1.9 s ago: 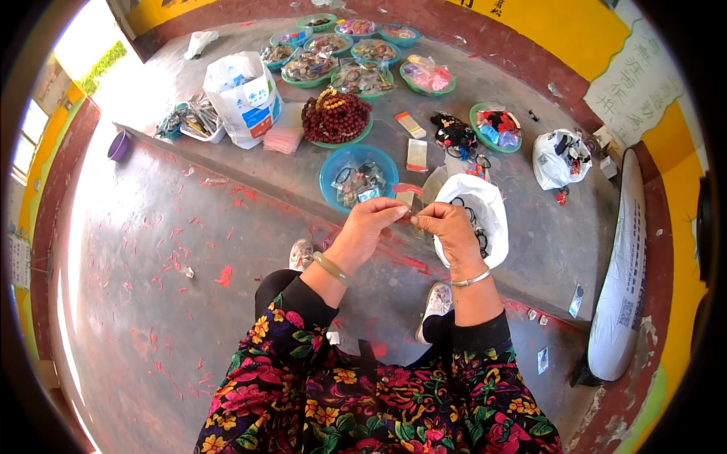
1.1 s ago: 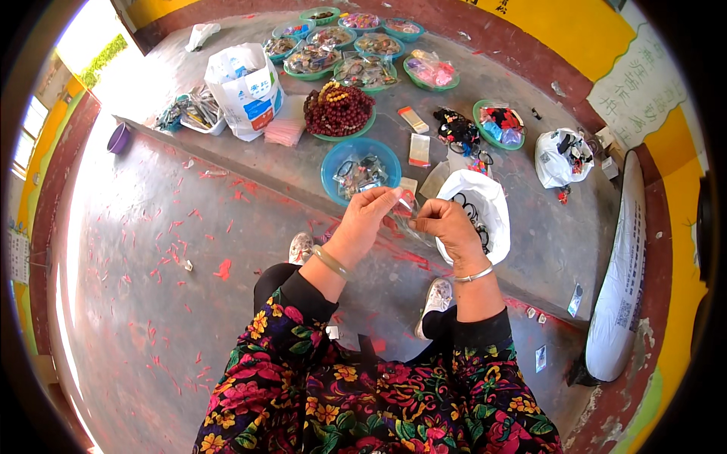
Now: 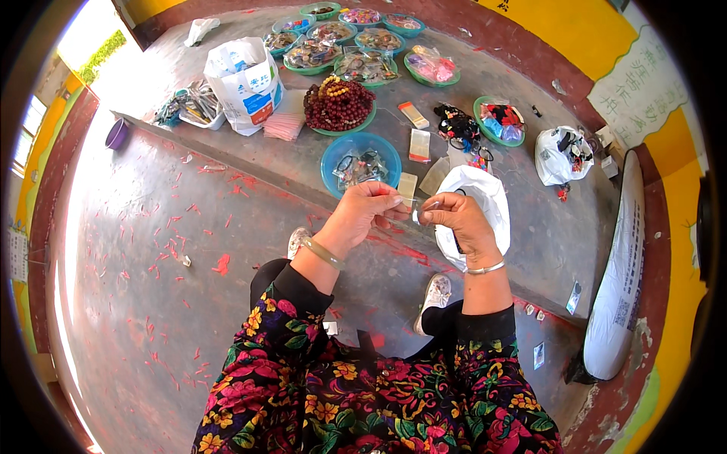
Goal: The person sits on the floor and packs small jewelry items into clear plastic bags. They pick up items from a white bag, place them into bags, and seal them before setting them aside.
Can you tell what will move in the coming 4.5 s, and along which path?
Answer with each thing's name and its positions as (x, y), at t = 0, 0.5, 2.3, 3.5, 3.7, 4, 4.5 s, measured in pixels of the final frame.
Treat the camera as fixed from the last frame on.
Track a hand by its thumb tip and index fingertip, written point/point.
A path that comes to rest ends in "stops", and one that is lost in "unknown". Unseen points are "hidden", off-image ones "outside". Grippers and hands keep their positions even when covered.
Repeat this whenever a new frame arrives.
small clear plastic bag with red strip: (415, 211) (415, 200) (398, 224) (398, 211) (402, 211) (390, 205) (400, 210)
left hand: (396, 195)/(396, 197) (399, 194)/(400, 194) (395, 222)/(397, 219) (394, 202)/(396, 198) (397, 206)/(399, 202) (385, 201)/(385, 197) (392, 208)/(391, 204)
right hand: (427, 217)/(423, 206) (427, 204)/(425, 205) (408, 225)/(401, 218) (406, 220)/(408, 218) (411, 219)/(408, 213) (470, 189)/(466, 184) (466, 233)/(465, 227)

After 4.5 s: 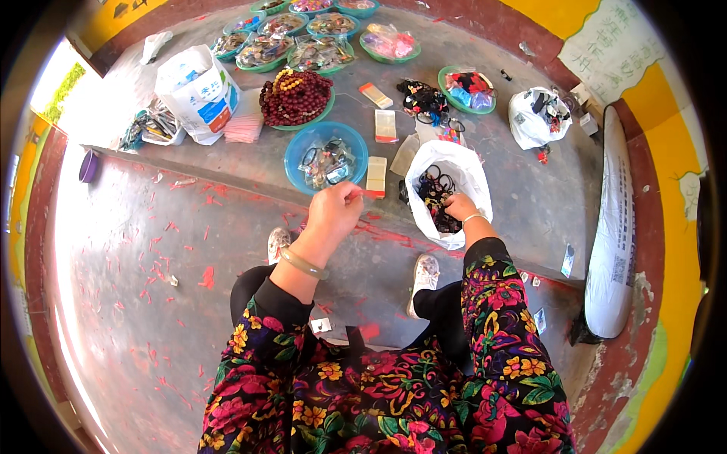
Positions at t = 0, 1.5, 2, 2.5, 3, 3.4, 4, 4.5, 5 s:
small clear plastic bag with red strip: (366, 200) (371, 202) (376, 201) (372, 202) (372, 200) (381, 207) (369, 206) (346, 209) (346, 216)
yellow and pink hair ties with charms: hidden (435, 197) (454, 182) (453, 170) (456, 156) (424, 169) (387, 183) (370, 199) (368, 208)
left hand: (356, 199)/(356, 195) (363, 200)/(365, 196) (366, 198)/(365, 195) (364, 199)/(363, 196) (366, 199)/(366, 197) (377, 204)/(383, 205) (369, 200)/(378, 197) (342, 201)/(351, 202) (341, 206)/(348, 207)
right hand: (445, 209)/(443, 203) (439, 194)/(439, 194) (458, 177)/(461, 177) (462, 163)/(462, 167) (468, 150)/(462, 152) (440, 152)/(433, 151) (402, 160)/(395, 156) (380, 200)/(369, 184) (381, 196)/(379, 191)

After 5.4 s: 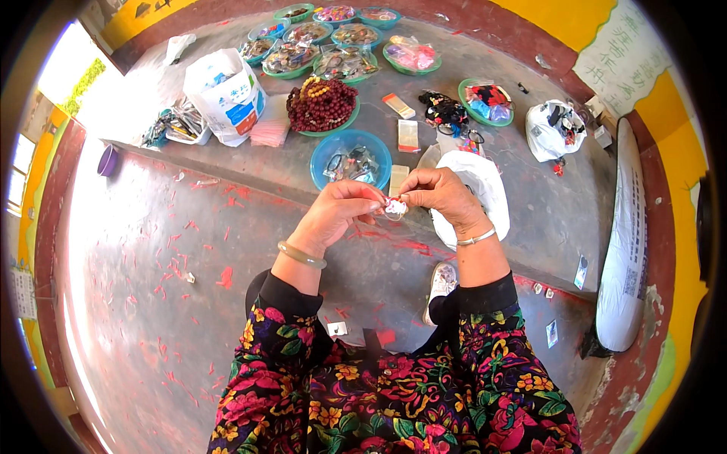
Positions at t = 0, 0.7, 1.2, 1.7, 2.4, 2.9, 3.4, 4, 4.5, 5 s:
small clear plastic bag with red strip: (375, 212) (378, 197) (379, 202) (383, 203) (383, 204) (387, 204) (387, 207) (385, 199) (372, 192) (379, 196)
yellow and pink hair ties with charms: (395, 208) (410, 183) (394, 184) (391, 181) (390, 181) (416, 178) (432, 181) (423, 189) (408, 187) (405, 190)
left hand: (374, 202)/(380, 201) (378, 197)/(381, 197) (382, 200)/(383, 204) (385, 203)/(385, 205) (385, 202)/(387, 204) (387, 204)/(390, 206) (398, 207)/(407, 206) (391, 201)/(398, 196) (378, 192)/(386, 187) (384, 198)/(388, 192)
right hand: (406, 200)/(402, 195) (423, 169)/(422, 171) (417, 159)/(409, 161) (413, 161)/(407, 162) (416, 160)/(414, 160) (443, 153)/(437, 151) (454, 155)/(446, 152) (450, 164)/(441, 159) (429, 166)/(423, 159) (408, 175)/(407, 173)

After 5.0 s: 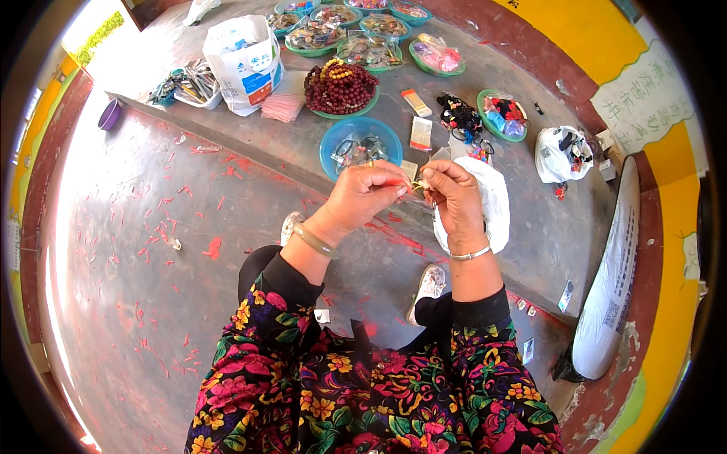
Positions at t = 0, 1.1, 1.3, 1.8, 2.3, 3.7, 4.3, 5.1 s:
small clear plastic bag with red strip: (396, 188) (350, 180) (208, 189) (222, 200) (401, 216) (376, 196) (386, 203) (384, 201)
yellow and pink hair ties with charms: (423, 187) (440, 182) (435, 183) (434, 184) (420, 212) (408, 194) (400, 197) (395, 198)
left hand: (401, 191)/(405, 186) (348, 184)/(351, 183) (209, 193)/(210, 186) (227, 205)/(229, 198) (406, 218)/(414, 218) (378, 198)/(379, 199) (390, 205)/(386, 206) (393, 201)/(390, 202)
right hand: (428, 173)/(427, 171) (452, 164)/(451, 151) (448, 179)/(442, 152) (448, 186)/(442, 150) (434, 200)/(422, 172) (441, 162)/(424, 164) (417, 165)/(403, 168) (399, 192)/(393, 177)

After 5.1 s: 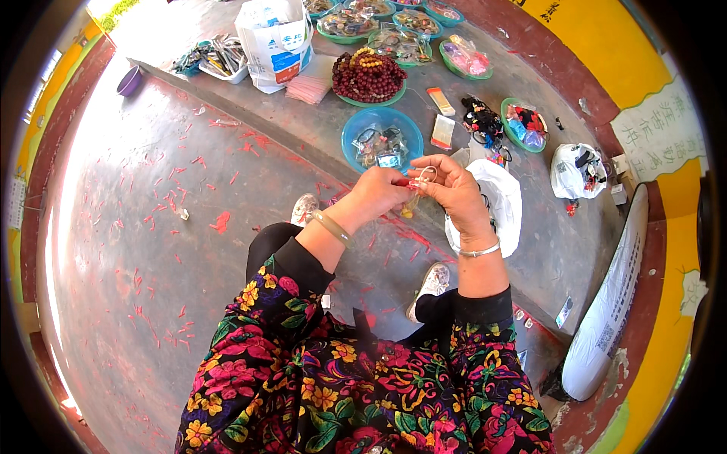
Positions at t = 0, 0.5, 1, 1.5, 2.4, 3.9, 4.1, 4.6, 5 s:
yellow and pink hair ties with charms: (416, 188) (414, 190) (412, 194) (409, 181) (405, 177) (413, 186) (414, 186) (418, 190) (418, 185)
left hand: (413, 191)/(409, 192) (415, 193)/(409, 188) (418, 195)/(414, 189) (405, 166)/(405, 165) (406, 184)/(406, 178) (409, 195)/(419, 188) (409, 196)/(422, 188) (414, 205)/(420, 194) (416, 189)/(421, 188)
right hand: (422, 182)/(418, 167) (418, 188)/(419, 181) (417, 189)/(416, 181) (413, 186)/(418, 182) (426, 191)/(426, 190) (423, 186)/(425, 178) (419, 190)/(426, 183) (417, 195)/(420, 184) (434, 190)/(432, 182)

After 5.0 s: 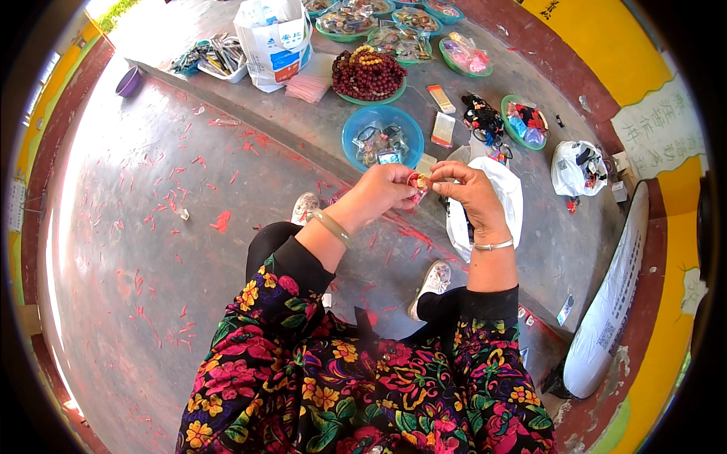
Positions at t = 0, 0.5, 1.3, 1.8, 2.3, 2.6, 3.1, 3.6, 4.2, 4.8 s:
left hand: (417, 187)/(422, 186) (419, 194)/(423, 188) (419, 185)/(422, 173) (418, 188)/(424, 175) (420, 194)/(423, 180) (419, 193)/(421, 179) (418, 199)/(423, 181) (417, 189)/(418, 177) (421, 197)/(420, 194) (422, 202)/(422, 190)
right hand: (435, 188)/(433, 180) (425, 187)/(418, 184) (425, 180)/(423, 173) (432, 176)/(429, 173) (421, 188)/(421, 186) (423, 185)/(419, 184) (423, 198)/(411, 190) (426, 188)/(422, 189) (428, 190)/(426, 181) (420, 197)/(415, 190)

